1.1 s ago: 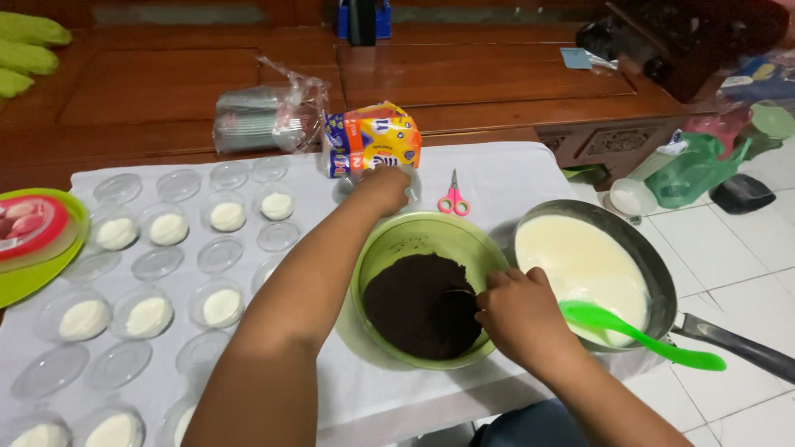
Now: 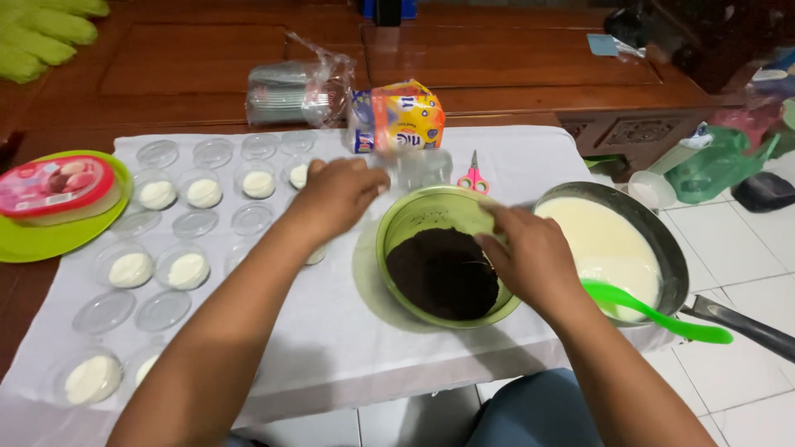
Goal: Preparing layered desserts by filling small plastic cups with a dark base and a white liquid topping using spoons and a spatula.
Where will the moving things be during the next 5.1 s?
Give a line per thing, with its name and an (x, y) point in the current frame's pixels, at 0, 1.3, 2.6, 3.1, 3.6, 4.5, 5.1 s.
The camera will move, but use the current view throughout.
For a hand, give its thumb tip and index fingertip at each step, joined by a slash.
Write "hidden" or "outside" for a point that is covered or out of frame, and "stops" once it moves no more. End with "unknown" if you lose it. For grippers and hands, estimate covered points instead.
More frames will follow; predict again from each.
small clear plastic cup with hinged lid: (380, 178) (384, 244) (394, 241) (444, 240) (441, 242) (447, 251) (437, 246)
metal spoon: (479, 263) (483, 265) (496, 241) (475, 225) (477, 231) (472, 233) (479, 231)
left hand: (379, 191)/(386, 186) (368, 217)/(386, 211) (381, 214)/(393, 205) (410, 205)/(449, 212) (414, 215)/(443, 216) (422, 223)/(446, 223) (412, 222)/(437, 218)
right hand: (478, 244)/(482, 217) (523, 271)/(523, 277) (528, 250)/(529, 242) (508, 232)/(511, 227) (517, 239)/(522, 240) (512, 243)/(512, 249) (525, 241)/(529, 247)

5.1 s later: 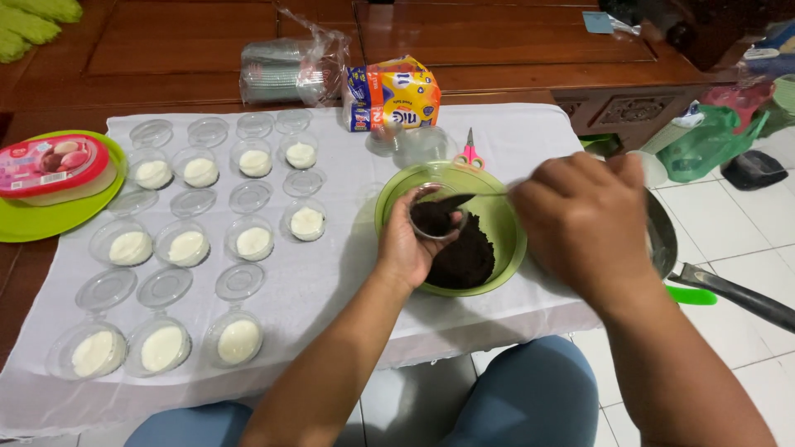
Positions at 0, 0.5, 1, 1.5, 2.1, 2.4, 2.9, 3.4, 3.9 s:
small clear plastic cup with hinged lid: (435, 216) (404, 211) (428, 213) (464, 215) (466, 215) (465, 216) (466, 215) (476, 215) (490, 215)
metal spoon: (476, 195) (488, 243) (498, 264) stops
green plastic spatula spoon: (677, 294) (677, 294) (685, 273) (711, 247) (675, 221) (655, 224) (646, 220) (703, 222) (705, 226)
left hand: (410, 193)/(434, 188) (381, 187)/(405, 179) (406, 186)/(429, 183) (444, 185)/(468, 184) (446, 184)/(470, 184) (447, 185)/(471, 185) (447, 184)/(471, 184) (456, 182)/(484, 183) (471, 180)/(500, 182)
right hand: (521, 201)/(524, 206) (520, 250)/(516, 252) (580, 257)/(581, 241) (678, 270)/(663, 264) (613, 242)/(615, 239) (604, 236)/(603, 238) (596, 226)/(595, 232) (654, 224)/(641, 235) (653, 229)/(650, 234)

